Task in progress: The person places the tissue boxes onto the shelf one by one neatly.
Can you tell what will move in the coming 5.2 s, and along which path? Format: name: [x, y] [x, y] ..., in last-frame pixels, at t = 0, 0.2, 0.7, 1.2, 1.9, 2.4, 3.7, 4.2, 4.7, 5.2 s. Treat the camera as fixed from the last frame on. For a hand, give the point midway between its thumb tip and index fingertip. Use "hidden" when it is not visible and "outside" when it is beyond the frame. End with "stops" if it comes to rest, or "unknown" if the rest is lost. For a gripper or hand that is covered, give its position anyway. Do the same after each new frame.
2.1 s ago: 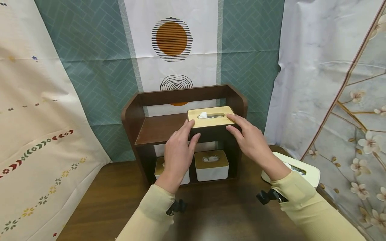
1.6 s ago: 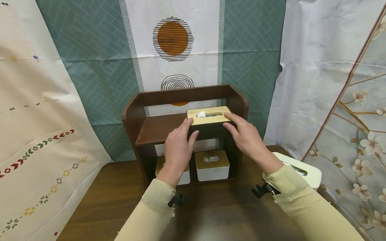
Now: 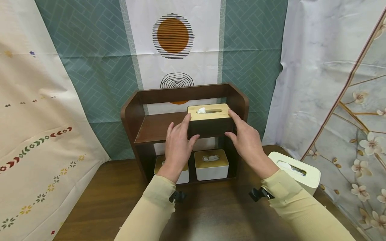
left hand: [193, 125] [193, 125] [193, 125] [195, 129] [211, 147] [225, 158] [258, 171] unknown
right hand: [226, 122] [226, 122] [227, 122] [232, 132] [243, 154] [251, 165] [283, 179] [290, 182] [294, 183] [295, 185]

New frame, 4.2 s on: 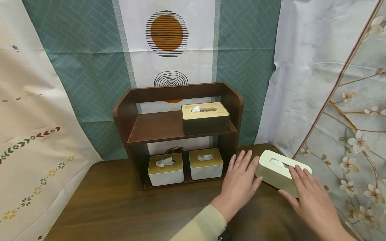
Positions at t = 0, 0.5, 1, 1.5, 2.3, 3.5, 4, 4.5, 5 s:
right hand: [283, 179] [287, 181] [288, 183] [288, 185] [289, 186] [288, 189] [293, 183] [295, 181] [296, 180]

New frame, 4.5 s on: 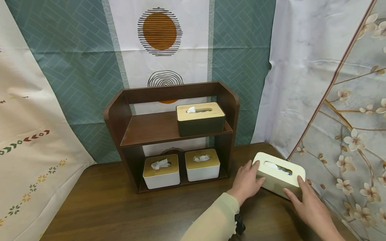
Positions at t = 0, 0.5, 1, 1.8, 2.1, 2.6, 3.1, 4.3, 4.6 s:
cream tissue box: [278, 175] [278, 176] [278, 177] [277, 175] [275, 175] [266, 177] [251, 181] [205, 179] [194, 176]
left hand: [261, 170] [260, 171] [260, 171] [258, 171] [255, 171] [245, 175] [229, 181] [182, 183] [169, 182]
right hand: [292, 181] [293, 180] [294, 180] [296, 176] [295, 176] [285, 176] [270, 182] [226, 178] [214, 174]

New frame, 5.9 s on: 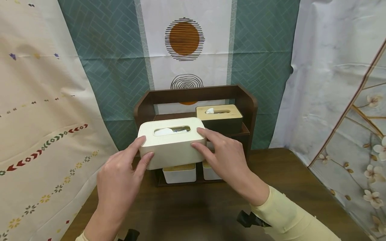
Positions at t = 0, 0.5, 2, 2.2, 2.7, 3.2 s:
cream tissue box: [173, 142] [170, 132] [170, 124] [170, 123] stops
left hand: [147, 146] [144, 134] [149, 126] [149, 126] [149, 124] [146, 124]
right hand: [193, 138] [188, 128] [186, 120] [186, 119] [187, 116] [190, 119]

